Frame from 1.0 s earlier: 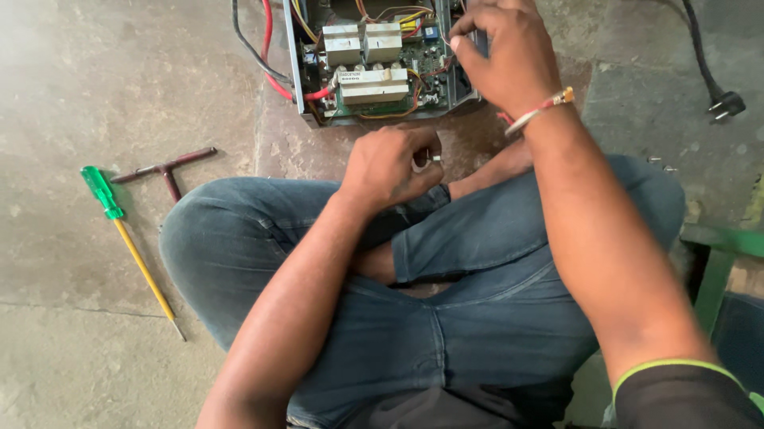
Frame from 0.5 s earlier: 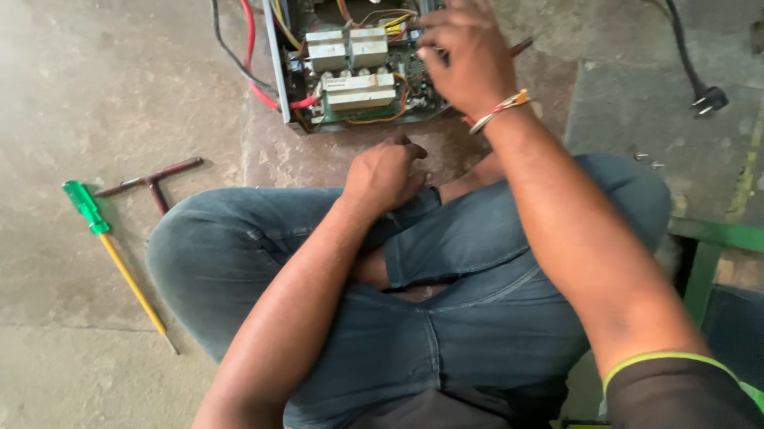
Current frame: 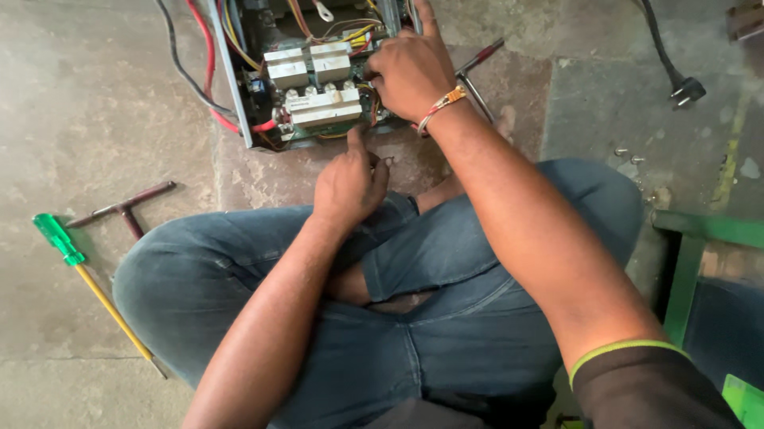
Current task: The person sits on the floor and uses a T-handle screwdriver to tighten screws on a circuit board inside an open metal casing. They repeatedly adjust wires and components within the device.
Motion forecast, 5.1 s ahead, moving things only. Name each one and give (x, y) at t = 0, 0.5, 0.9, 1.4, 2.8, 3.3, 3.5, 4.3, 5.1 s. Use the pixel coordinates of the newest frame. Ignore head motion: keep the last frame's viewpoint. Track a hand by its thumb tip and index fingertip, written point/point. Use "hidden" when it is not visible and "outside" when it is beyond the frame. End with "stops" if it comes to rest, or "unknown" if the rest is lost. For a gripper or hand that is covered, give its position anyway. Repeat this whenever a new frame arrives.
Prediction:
left hand: (385, 166)/(361, 128) (395, 171)/(368, 129) (388, 161)/(364, 142) (382, 163)/(364, 141) (392, 190)/(375, 176) (393, 192)/(376, 176) (390, 192)/(374, 176) (389, 192)/(376, 184) (391, 194)/(377, 178)
right hand: (378, 81)/(379, 79) (377, 78)/(372, 79) (383, 82)/(377, 79) (385, 81)/(378, 81) (392, 85)/(392, 88) (389, 81)/(391, 89) (391, 88)/(392, 85) (401, 97)/(402, 90) (380, 65)/(378, 45)

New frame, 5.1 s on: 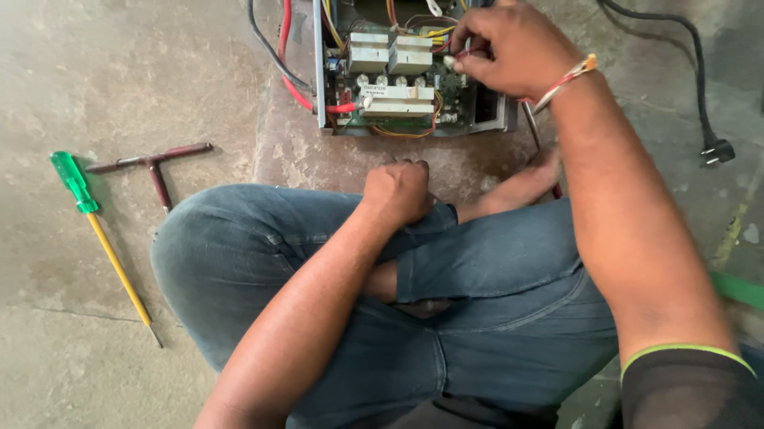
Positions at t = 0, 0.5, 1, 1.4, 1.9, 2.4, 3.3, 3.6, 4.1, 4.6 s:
red and black wire with white connector: (460, 57) (476, 73) (476, 73) hidden hidden hidden hidden hidden hidden hidden
left hand: (432, 198)/(419, 179) (435, 199)/(420, 178) (434, 196)/(422, 177) (435, 196)/(422, 176) (437, 197)/(422, 176) (438, 195)/(425, 177) (434, 176)/(436, 171) (438, 171)/(437, 164) (444, 168)/(445, 158) (448, 180)/(447, 159)
right hand: (460, 68)/(461, 48) (519, 9)/(544, 11) unknown

